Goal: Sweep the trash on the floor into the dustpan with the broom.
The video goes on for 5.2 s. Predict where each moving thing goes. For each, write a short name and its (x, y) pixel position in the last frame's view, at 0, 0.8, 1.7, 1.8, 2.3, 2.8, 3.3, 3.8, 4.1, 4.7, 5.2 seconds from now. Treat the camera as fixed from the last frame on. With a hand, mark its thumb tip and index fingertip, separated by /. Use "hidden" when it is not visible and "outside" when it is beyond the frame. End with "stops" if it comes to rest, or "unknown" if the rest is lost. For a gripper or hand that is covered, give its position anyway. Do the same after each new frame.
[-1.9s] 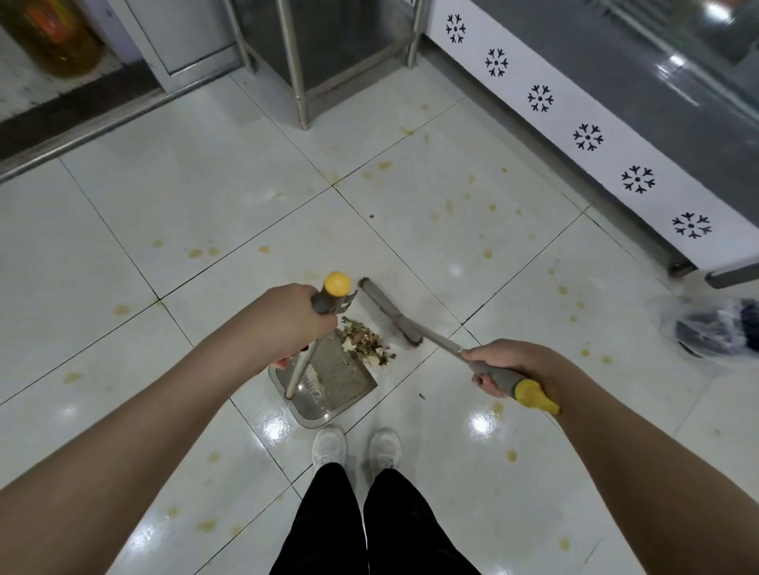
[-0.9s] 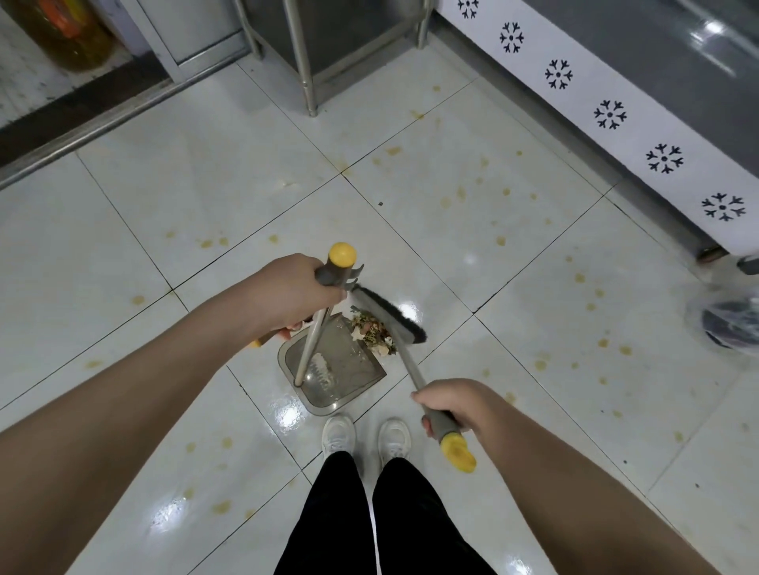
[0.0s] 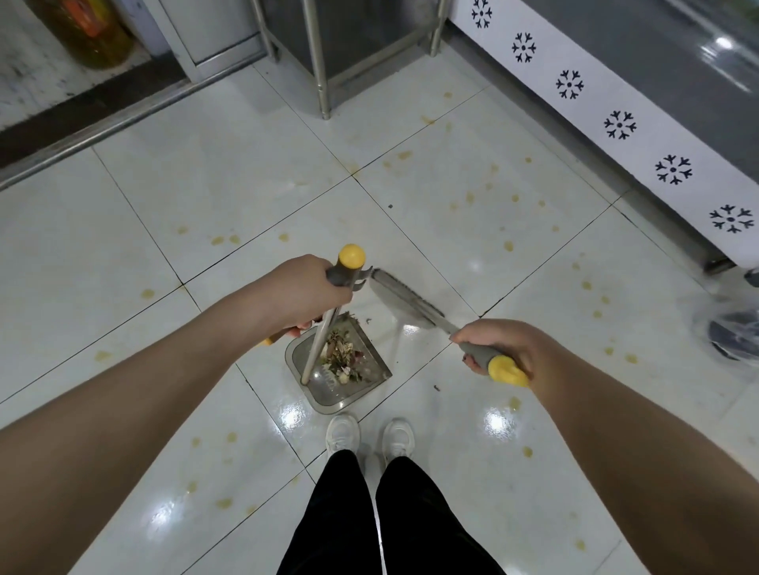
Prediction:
grey broom with yellow handle tip: (444, 324) (426, 333) (419, 359) (427, 355) (429, 371) (406, 418) (347, 376) (319, 415) (305, 448) (324, 395) (314, 439)
translucent long-handled dustpan: (334, 354) (336, 363) (342, 378) (340, 383) (283, 456) (184, 544) (174, 512) (182, 486) (183, 502) (186, 515) (190, 520)
pile of vegetable scraps: (342, 357) (344, 370) (351, 389) (349, 395) (286, 478) (177, 573) (168, 530) (173, 503) (178, 521) (174, 541) (181, 551)
left hand: (347, 290)/(337, 299) (338, 298)/(331, 305) (341, 310)/(331, 321) (338, 316)/(325, 329) (251, 387)/(245, 399) (151, 463)/(136, 479) (126, 432)/(117, 449) (145, 413)/(134, 426) (160, 410)/(148, 425) (159, 440)/(149, 457) (158, 445)/(148, 462)
right hand: (451, 343)/(460, 347) (459, 328)/(475, 352) (433, 358)/(448, 375) (448, 353)/(464, 372) (448, 382)/(461, 399) (420, 441)/(430, 450) (355, 390)/(362, 393) (333, 449)/(346, 451) (326, 454)/(344, 479) (352, 395)/(369, 420) (351, 426)/(366, 454)

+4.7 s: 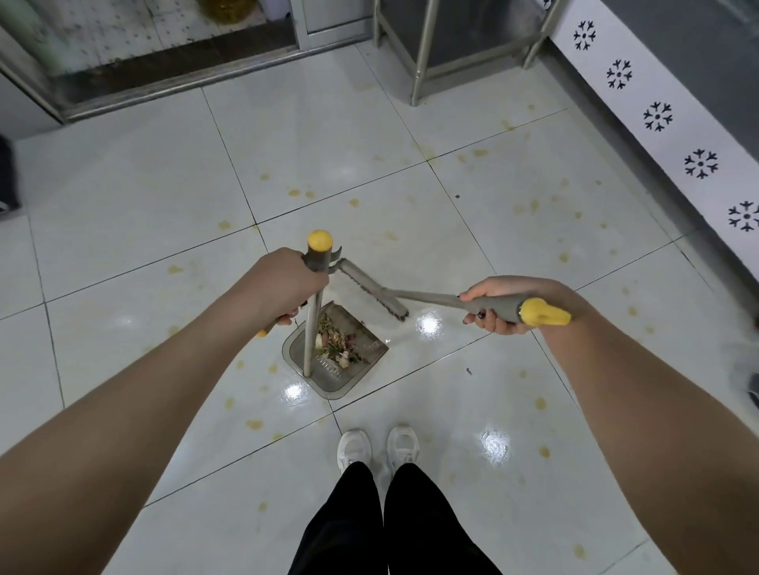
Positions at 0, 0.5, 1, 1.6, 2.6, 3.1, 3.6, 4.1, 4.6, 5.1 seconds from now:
grey broom with yellow handle tip: (429, 298) (411, 334) (418, 328) (410, 318) (446, 292) (500, 217) (477, 252) (507, 298) (530, 386) (522, 423)
translucent long-handled dustpan: (330, 341) (333, 346) (333, 348) (333, 348) (332, 334) (381, 273) (392, 258) (368, 279) (378, 401) (358, 505)
pile of vegetable scraps: (336, 345) (337, 354) (339, 351) (338, 352) (337, 337) (388, 278) (396, 261) (375, 283) (388, 409) (366, 510)
left hand: (321, 278)/(313, 288) (320, 281)/(314, 290) (318, 283)/(312, 293) (323, 282)/(314, 292) (325, 267)/(313, 279) (360, 217)/(349, 223) (388, 198)/(379, 207) (366, 235)/(340, 238) (336, 325)/(308, 325) (320, 431)/(305, 444)
right hand: (455, 302)/(466, 325) (445, 331)/(457, 355) (429, 342)/(439, 353) (443, 322)/(451, 340) (460, 307)/(468, 317) (500, 237)/(504, 240) (485, 262)/(491, 265) (510, 314)/(515, 319) (536, 403)/(541, 411) (523, 443)/(523, 448)

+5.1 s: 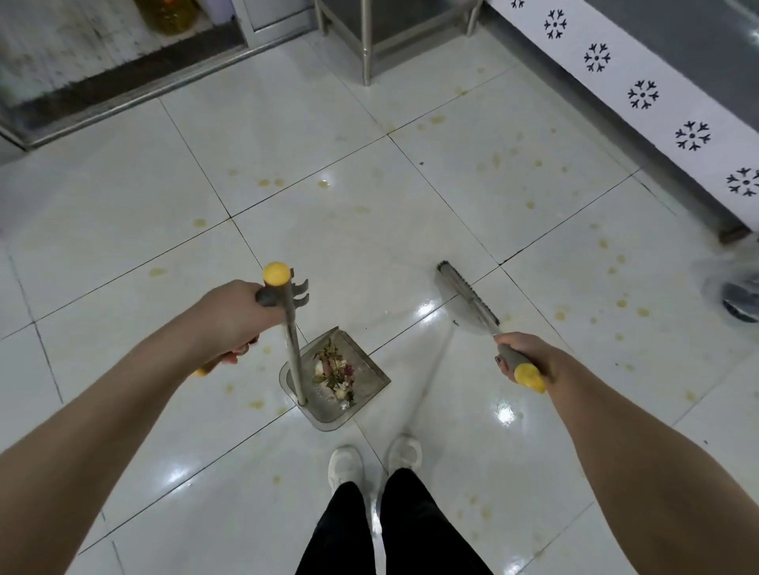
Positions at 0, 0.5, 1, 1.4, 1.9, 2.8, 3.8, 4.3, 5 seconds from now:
grey broom with yellow handle tip: (489, 324) (443, 344) (384, 355) (396, 343) (393, 352) (407, 345) (396, 371) (397, 367) (389, 375)
translucent long-handled dustpan: (326, 370) (305, 362) (285, 378) (282, 376) (284, 383) (277, 389) (273, 387) (277, 390) (274, 400)
pile of vegetable scraps: (334, 373) (312, 365) (287, 389) (285, 385) (286, 393) (280, 398) (275, 400) (279, 403) (277, 412)
left hand: (283, 311)/(270, 321) (286, 297)/(275, 310) (270, 311)/(260, 323) (270, 314)/(260, 323) (276, 316)/(264, 324) (268, 325)/(252, 335) (268, 323)/(248, 331) (275, 324)/(259, 331) (268, 333)/(249, 343)
right hand: (491, 340)/(493, 346) (441, 364)/(448, 380) (427, 345)/(441, 369) (414, 359)/(425, 374) (433, 348)/(449, 369) (440, 350)/(457, 370) (420, 379)/(436, 394) (430, 365)/(445, 387) (422, 370)/(436, 391)

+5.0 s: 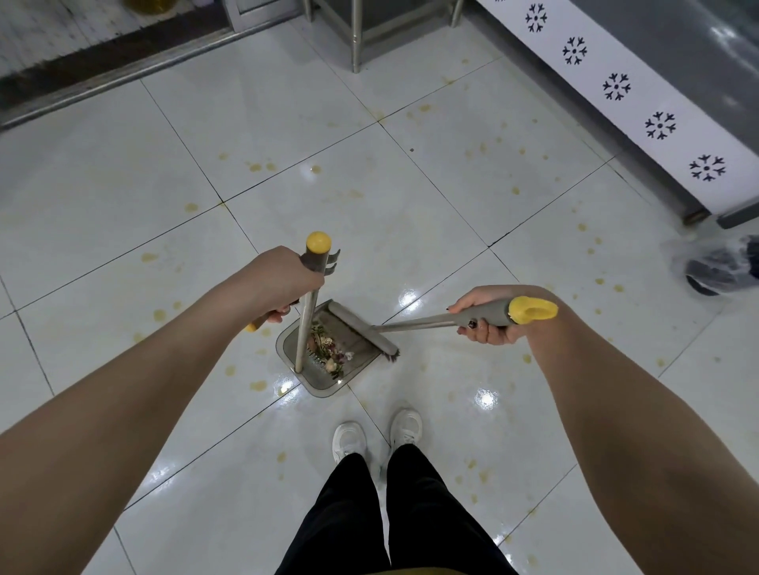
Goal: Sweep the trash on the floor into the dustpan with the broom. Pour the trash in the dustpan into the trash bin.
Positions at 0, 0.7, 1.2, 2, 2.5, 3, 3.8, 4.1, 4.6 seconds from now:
grey broom with yellow handle tip: (417, 324) (469, 323) (673, 378) outside outside outside outside outside outside
translucent long-handled dustpan: (323, 340) (338, 363) (533, 383) outside outside outside outside outside outside
pile of vegetable scraps: (326, 351) (339, 376) (533, 402) outside outside outside outside outside outside
left hand: (313, 280)/(299, 287) (316, 277)/(306, 275) (572, 250)/(561, 251) outside outside outside outside outside outside
right hand: (447, 318)/(462, 335) (504, 313)/(507, 338) (744, 360)/(753, 379) outside outside outside outside outside outside

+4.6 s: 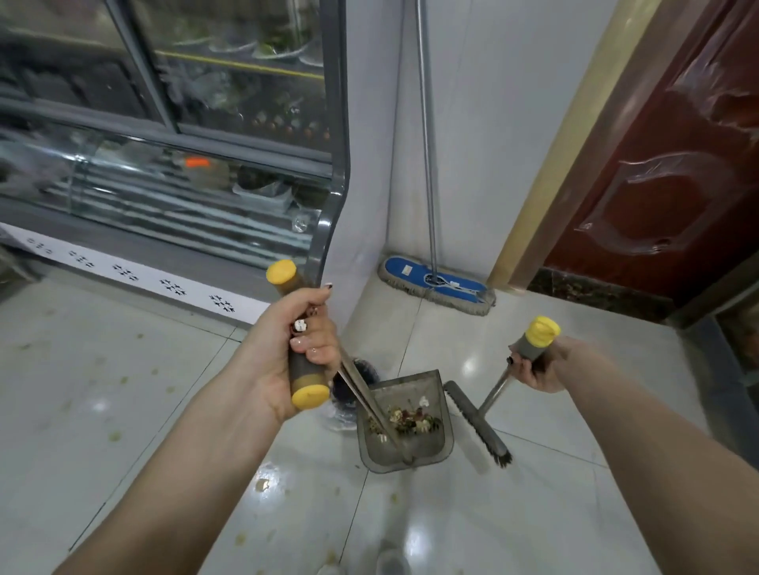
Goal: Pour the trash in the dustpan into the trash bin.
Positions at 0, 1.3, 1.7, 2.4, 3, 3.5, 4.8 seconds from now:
grey broom with yellow handle tip: (492, 397) (403, 417) (360, 438) (335, 451) (337, 452) (334, 458) (323, 467)
translucent long-handled dustpan: (397, 417) (297, 437) (261, 432) (239, 429) (237, 433) (239, 429) (234, 442)
pile of vegetable scraps: (406, 423) (298, 434) (262, 430) (235, 434) (232, 441) (234, 441) (234, 465)
left hand: (332, 289)/(309, 313) (167, 476)/(150, 510) (130, 507)/(147, 508) (140, 523)/(146, 510) (146, 541)/(153, 519) (131, 513)/(149, 505) outside
right hand: (511, 351)/(517, 356) (414, 383)/(414, 395) (378, 408)/(374, 422) (359, 416)/(356, 427) (357, 422)/(353, 436) (354, 426)/(350, 440) (338, 423)/(329, 439)

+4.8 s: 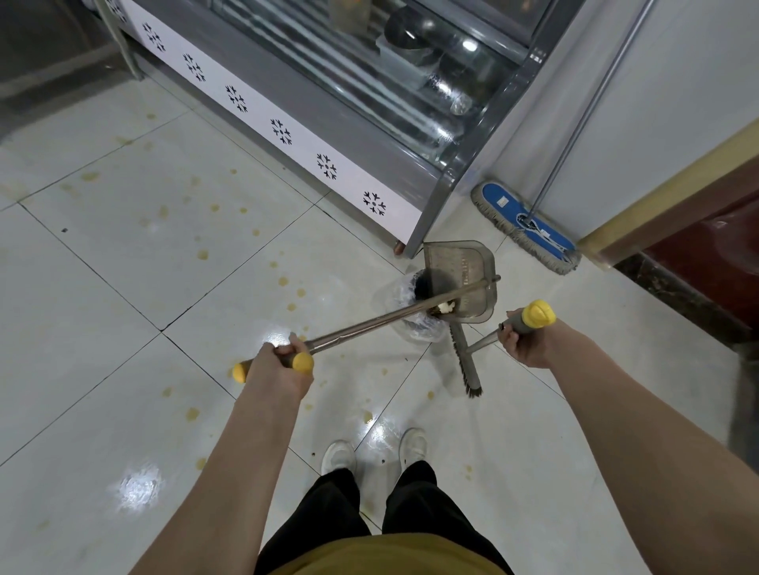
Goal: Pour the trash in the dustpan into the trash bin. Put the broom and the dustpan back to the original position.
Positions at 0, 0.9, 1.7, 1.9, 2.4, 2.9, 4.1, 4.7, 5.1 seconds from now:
grey broom with yellow handle tip: (484, 343) (484, 352) (492, 353) (493, 355) (497, 355) (504, 362) (657, 386) (719, 398) (738, 372)
translucent long-handled dustpan: (448, 288) (452, 293) (463, 291) (467, 294) (471, 293) (493, 295) (731, 352) outside outside
left hand: (276, 336)/(274, 341) (268, 349)/(270, 347) (281, 311)/(281, 307) (285, 318)/(284, 317) (284, 308)/(287, 306) (345, 264)/(346, 270) outside outside outside
right hand: (507, 311)/(504, 321) (513, 321)/(509, 330) (519, 319)/(515, 331) (518, 323)/(516, 335) (520, 319)/(518, 331) (531, 325)/(530, 338) (680, 359)/(692, 370) (745, 362)/(757, 372) outside

